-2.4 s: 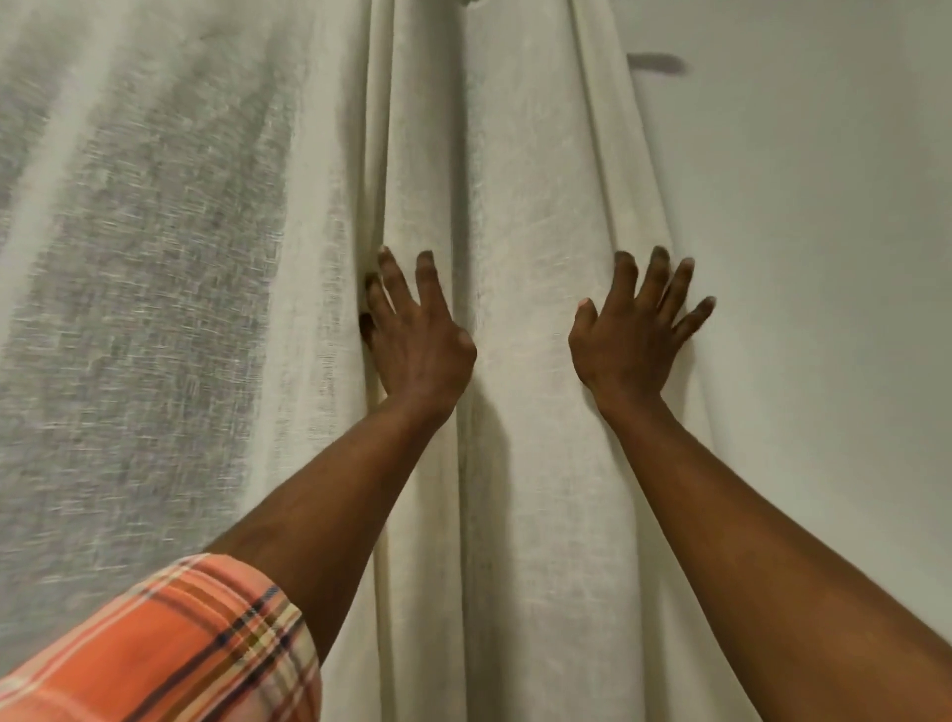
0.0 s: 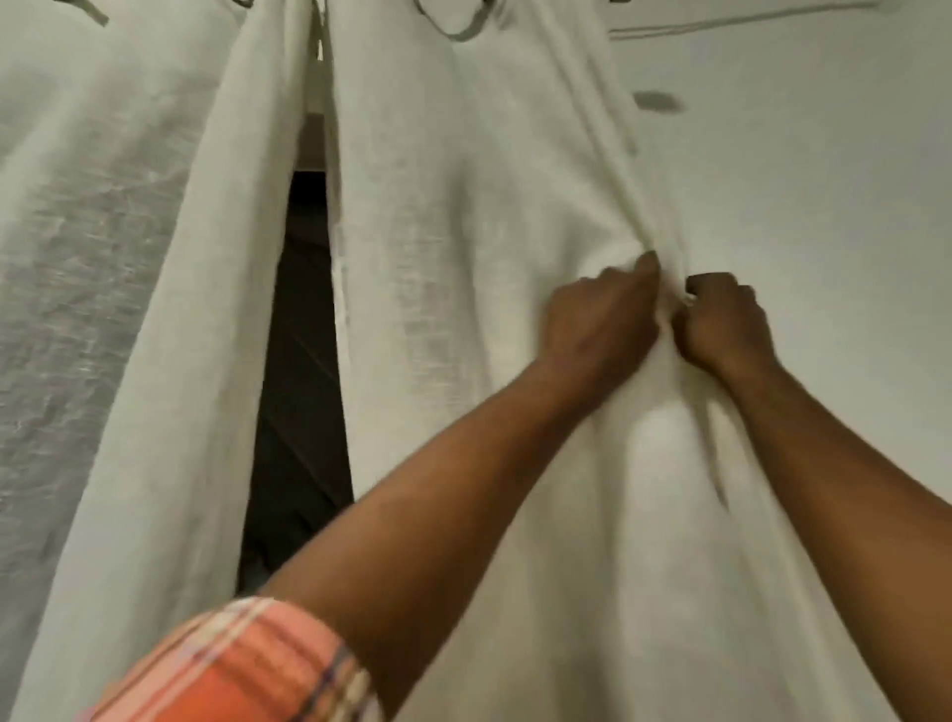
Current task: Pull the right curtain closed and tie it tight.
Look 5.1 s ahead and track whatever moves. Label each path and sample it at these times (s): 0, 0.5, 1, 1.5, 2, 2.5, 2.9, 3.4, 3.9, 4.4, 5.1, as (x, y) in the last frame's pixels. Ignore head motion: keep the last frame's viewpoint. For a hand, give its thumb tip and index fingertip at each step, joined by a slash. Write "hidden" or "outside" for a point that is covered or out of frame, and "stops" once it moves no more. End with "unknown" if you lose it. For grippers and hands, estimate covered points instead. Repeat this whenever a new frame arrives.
cream linen curtain panel: (565, 402) (419, 378) (391, 373) (412, 379) (546, 383) (530, 414) (521, 410) (512, 414) (523, 436) (500, 521) (502, 506)
left hand: (643, 303)/(652, 277) (400, 302)/(337, 220) (331, 292)/(296, 274) (358, 264)/(282, 246) (553, 211)/(551, 200) (463, 321)/(441, 257) (487, 224)/(474, 210) (501, 321)/(483, 288) (411, 349)/(420, 350) (498, 448)/(494, 462) (500, 450)/(438, 384)
right hand: (651, 295)/(665, 290) (529, 306)/(534, 297) (492, 304)/(490, 296) (507, 309)/(512, 297) (575, 305)/(574, 306) (616, 245)/(617, 301) (587, 279)/(608, 298) (552, 320)/(567, 322) (716, 329)/(705, 302) (544, 441)/(539, 428) (565, 450)/(565, 450)

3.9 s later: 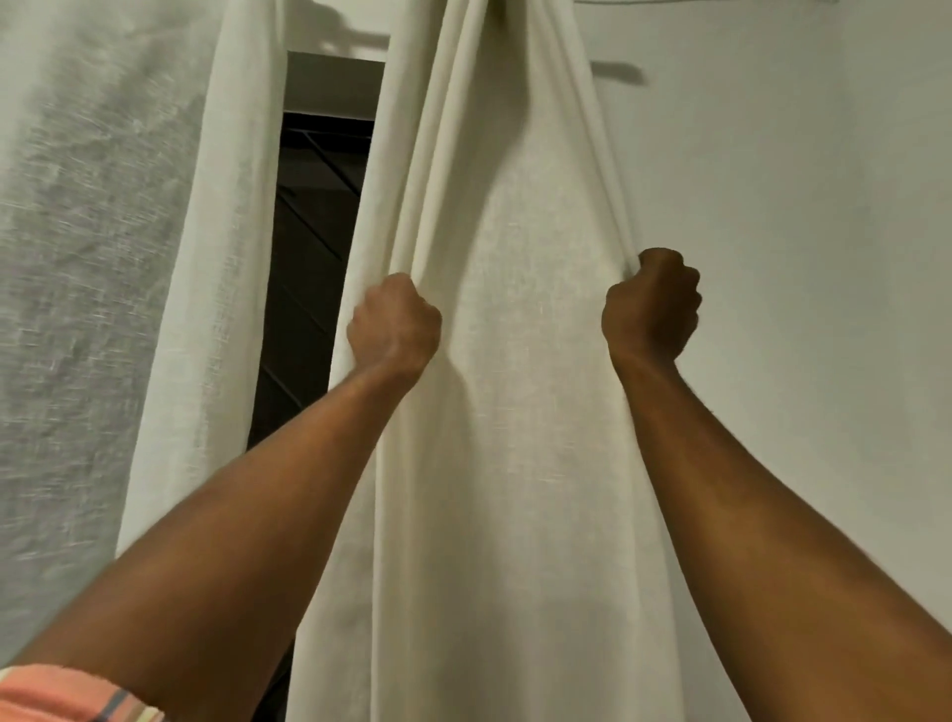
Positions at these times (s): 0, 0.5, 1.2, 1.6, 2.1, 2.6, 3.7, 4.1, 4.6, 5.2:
cream linen curtain panel: (498, 372) (478, 438) (480, 427) (457, 413) (451, 402) (457, 404) (470, 381) (460, 346) (448, 308) (457, 312)
left hand: (405, 298)/(412, 299) (478, 381)/(476, 392) (480, 382)/(429, 328) (366, 374)/(365, 384) (490, 435)/(490, 435) (419, 404)/(359, 331) (549, 423)/(452, 354) (534, 337)/(449, 271) (502, 289)/(484, 221) (487, 270)/(474, 255)
right hand: (652, 290)/(646, 268) (515, 376)/(510, 366) (530, 384)/(531, 384) (601, 383)/(600, 376) (467, 342)/(484, 383) (500, 387)/(505, 384) (473, 308)/(514, 260) (460, 249)/(471, 198) (428, 169)/(440, 126) (415, 219)/(444, 209)

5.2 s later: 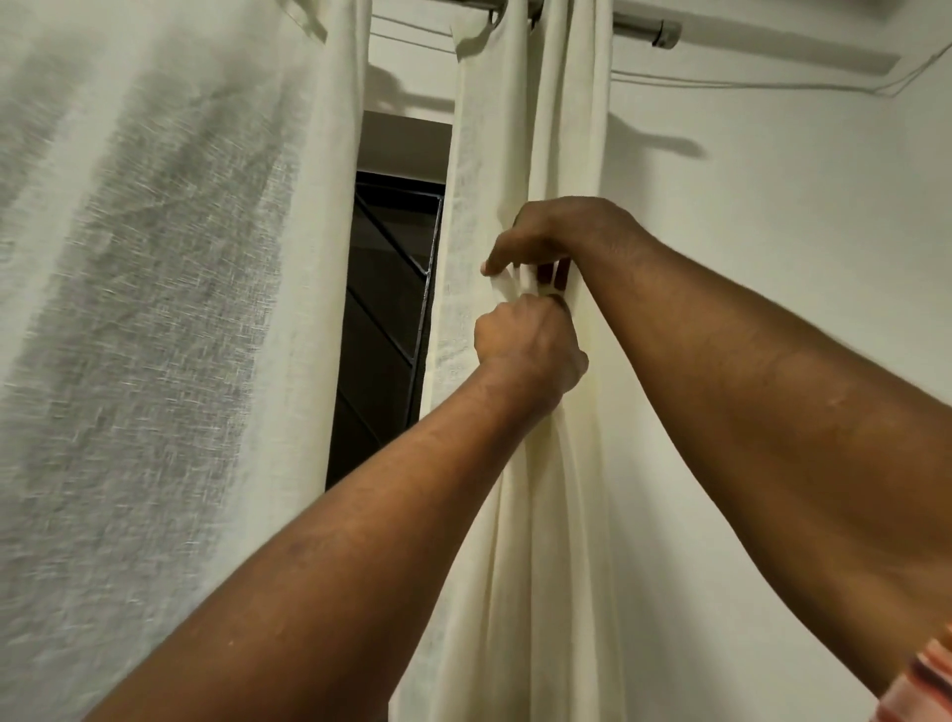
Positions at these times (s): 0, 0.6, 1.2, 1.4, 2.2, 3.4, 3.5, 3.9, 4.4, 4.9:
cream linen curtain panel: (521, 387) (499, 454) (527, 493) (519, 524) (515, 668) outside outside outside outside outside
left hand: (565, 338)/(547, 320) (573, 481)/(552, 465) (596, 422)/(564, 409) (570, 498)/(559, 496) (601, 569)/(557, 541) outside outside outside outside outside
right hand: (479, 273)/(511, 266) (505, 436)/(513, 440) (526, 329)/(541, 323) (511, 458)/(525, 461) (522, 505)/(526, 487) outside outside (515, 692)/(525, 710) outside outside

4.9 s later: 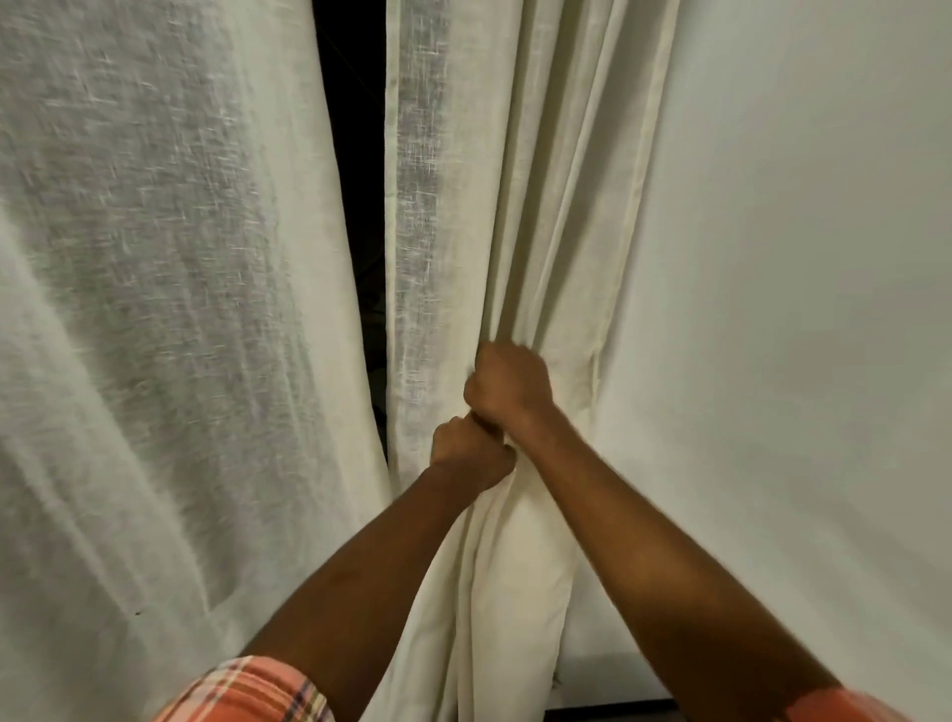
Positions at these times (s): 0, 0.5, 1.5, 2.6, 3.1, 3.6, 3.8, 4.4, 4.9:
cream linen curtain panel: (498, 327) (508, 329) (488, 375) (480, 415) (501, 413) (472, 398) (474, 397) (497, 390) (510, 390)
cream fabric tieback strap: hidden hidden hidden hidden hidden hidden hidden (541, 439) (570, 425)
left hand: (510, 435)/(490, 437) (534, 414)/(509, 385) (502, 471)/(488, 474) (469, 461)/(426, 416) (534, 494)/(468, 406) (467, 487)/(462, 442) (462, 497)/(471, 451) (471, 505)/(483, 461) (483, 503)/(499, 462)
right hand: (479, 374)/(482, 379) (467, 345)/(477, 317) (497, 411)/(518, 363) (493, 446)/(494, 428) (509, 467)/(477, 440) (506, 455)/(476, 451) (496, 485)/(498, 429) (540, 432)/(537, 434) (592, 415)/(580, 391)

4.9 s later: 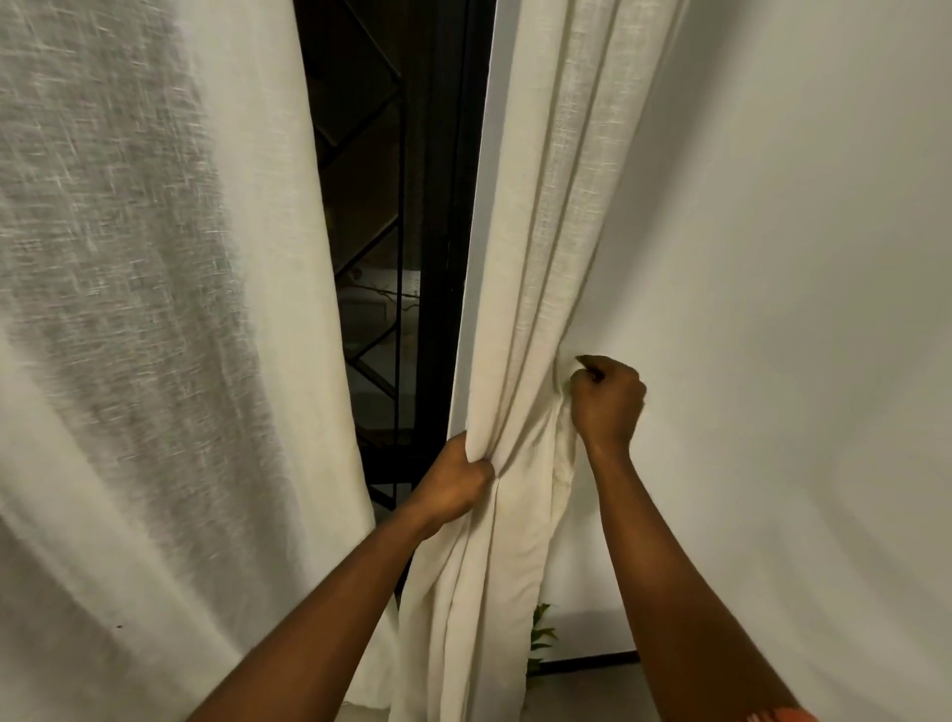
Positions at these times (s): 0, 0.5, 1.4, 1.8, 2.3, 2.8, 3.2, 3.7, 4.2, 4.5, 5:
cream linen curtain panel: (510, 357) (515, 350) (525, 342) (537, 340) (550, 333) (510, 321) (506, 326) (501, 328) (540, 320) (547, 316) (539, 314)
cream fabric tieback strap: (567, 390) hidden hidden (413, 455) (476, 473) (512, 438) (531, 424) (520, 394) (536, 384) (526, 389) (495, 376)
left hand: (485, 464)/(500, 426) (500, 456)/(497, 395) (497, 420)/(472, 355) (467, 362)/(479, 381) (517, 411)/(522, 387) (520, 390)/(509, 388) (535, 433)/(474, 360) (493, 403)/(473, 361) (518, 435)/(531, 404) (532, 437)/(540, 408) (532, 427)/(537, 383)
right hand: (588, 380)/(577, 358) (513, 383)/(505, 391) (489, 386)/(504, 363) (508, 378)/(519, 363) (517, 362)/(576, 349) (472, 376)/(478, 364) (497, 389)/(494, 363) (521, 398)/(529, 389) (547, 385)/(551, 377) (546, 365)/(550, 362) (511, 391)/(510, 355)

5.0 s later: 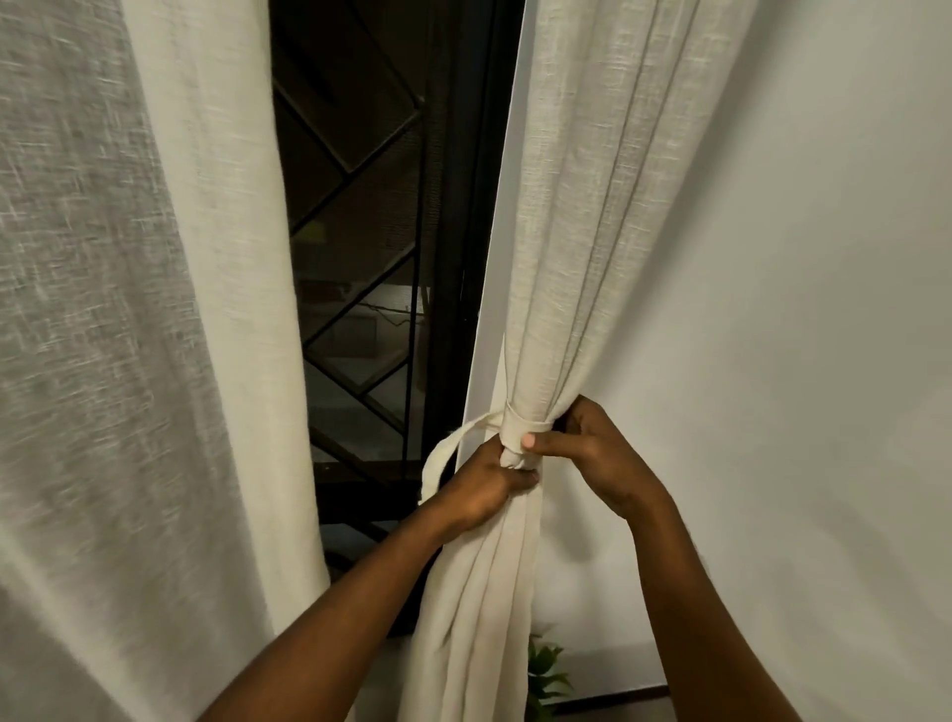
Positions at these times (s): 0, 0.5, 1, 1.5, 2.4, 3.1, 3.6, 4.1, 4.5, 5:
cream linen curtain panel: (546, 357) (548, 362) (535, 358) (515, 363) (508, 361) (526, 359) (531, 356) (548, 352) stops
cream fabric tieback strap: (503, 423) (516, 458) (478, 447) (517, 460) (489, 438) (509, 433) (514, 431) (523, 439) (524, 431) (527, 429)
left hand: (539, 473)/(544, 426) (498, 454)/(492, 410) (475, 407)/(479, 400) (514, 460)/(492, 402) (518, 450)/(481, 409) (505, 465)/(519, 419) (524, 452)/(492, 400) (520, 457)/(512, 408) (517, 447)/(513, 405) (526, 441)/(510, 415)
right hand: (521, 440)/(516, 399) (510, 419)/(535, 376) (501, 426)/(518, 378) (525, 399)/(509, 416) (470, 474)/(472, 480) (528, 425)/(531, 417) (536, 431)/(529, 418) (563, 422)/(543, 424) (553, 400)/(561, 396) (564, 399)/(555, 384)

